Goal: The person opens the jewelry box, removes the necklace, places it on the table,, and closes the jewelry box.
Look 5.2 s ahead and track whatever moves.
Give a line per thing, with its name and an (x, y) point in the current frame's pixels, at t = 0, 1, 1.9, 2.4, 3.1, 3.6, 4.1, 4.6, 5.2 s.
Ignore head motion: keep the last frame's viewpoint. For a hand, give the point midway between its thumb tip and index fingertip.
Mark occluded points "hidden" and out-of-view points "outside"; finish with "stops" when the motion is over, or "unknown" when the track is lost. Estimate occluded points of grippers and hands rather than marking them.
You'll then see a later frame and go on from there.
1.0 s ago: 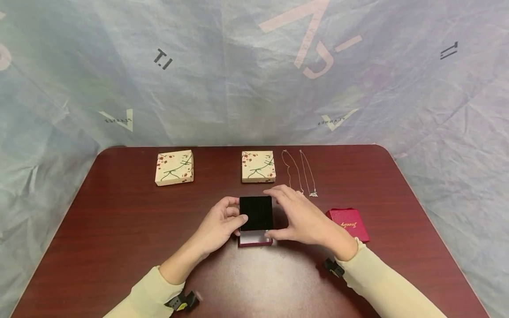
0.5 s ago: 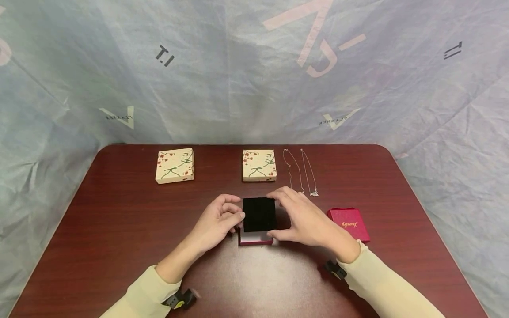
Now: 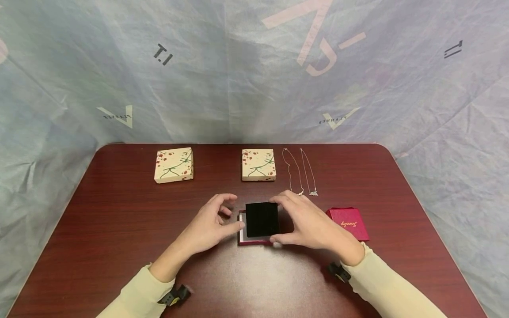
black foam insert: (262, 219) (263, 225) (257, 226) stops
left hand: (241, 211) (245, 228) stops
right hand: (271, 220) (271, 227) (264, 231) (263, 230) (267, 229) (267, 233) (265, 232) stops

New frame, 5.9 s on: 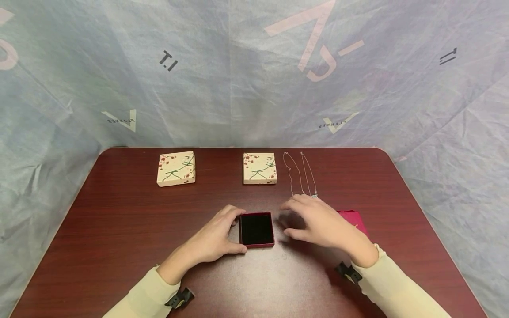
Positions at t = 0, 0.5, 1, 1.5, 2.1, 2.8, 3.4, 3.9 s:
red box lid with gold lettering: (353, 222) (353, 222) (353, 222) (353, 222) (349, 227) (344, 225) (335, 218) (315, 213)
right hand: (284, 222) (311, 220) (333, 224) (344, 230) (347, 231) (344, 227) (334, 220) (314, 215)

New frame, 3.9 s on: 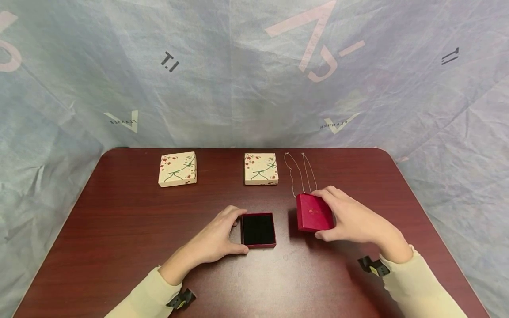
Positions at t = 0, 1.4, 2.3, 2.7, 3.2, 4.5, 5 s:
red jewelry box base: (258, 231) (255, 245) hidden hidden hidden hidden hidden
red box lid with gold lettering: (316, 213) (261, 223) (259, 227) stops
right hand: (315, 215) (263, 226) (259, 229) (259, 231) (260, 232) (269, 231) (269, 231)

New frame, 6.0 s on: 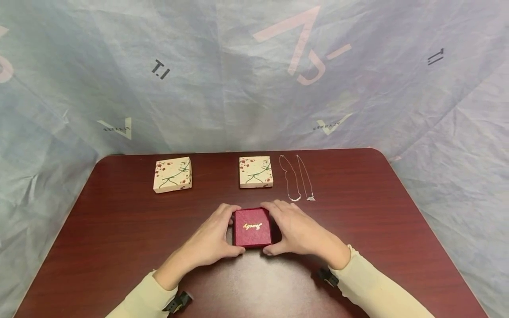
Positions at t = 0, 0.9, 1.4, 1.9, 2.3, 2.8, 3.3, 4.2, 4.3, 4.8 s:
red box lid with gold lettering: (252, 227) (225, 197) (218, 181) (216, 172) stops
left hand: (242, 229) (216, 200) (208, 183) (207, 173) (209, 172) (208, 172) (206, 169) (175, 171) (173, 172) (172, 174)
right hand: (263, 228) (269, 228) (273, 233) (275, 237) stops

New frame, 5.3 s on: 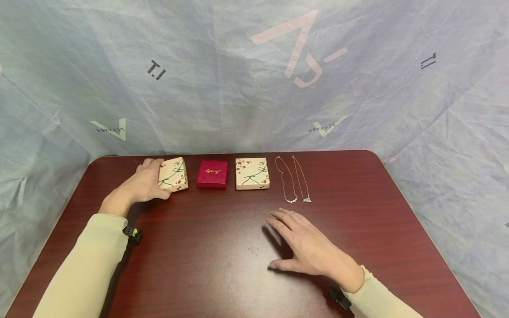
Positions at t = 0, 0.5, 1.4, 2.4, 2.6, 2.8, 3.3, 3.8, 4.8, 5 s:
cream floral box lid: (171, 175) (170, 173) (196, 187) (238, 215) (245, 221) (249, 224) (254, 228) stops
left hand: (165, 176) (162, 176) (187, 188) (231, 215) (238, 220) (242, 223) (247, 227) stops
right hand: (269, 241) (270, 239) (268, 233) (259, 223) (256, 223) (256, 225) (258, 227) stops

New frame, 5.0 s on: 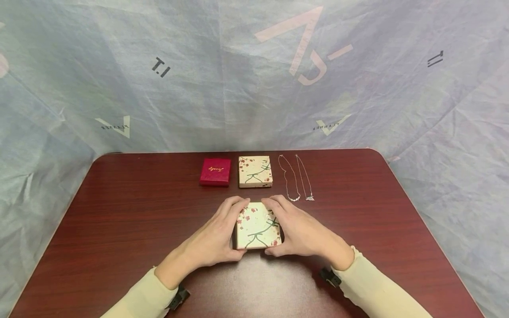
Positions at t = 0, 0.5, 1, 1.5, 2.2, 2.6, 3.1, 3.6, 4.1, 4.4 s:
cream floral box lid: (258, 225) (259, 225) (260, 224) (261, 223) (264, 223) (271, 222) (286, 222) (311, 221) (331, 221) (340, 223)
cream box base with necklace: hidden hidden hidden (237, 224) (238, 222) (241, 222) (250, 222) stops
left hand: (247, 227) (246, 226) (244, 225) (244, 222) (240, 221) stops
right hand: (263, 227) (264, 226) (265, 225) (266, 224) (269, 223) (276, 222) (293, 221) (318, 220) (338, 222) (347, 223)

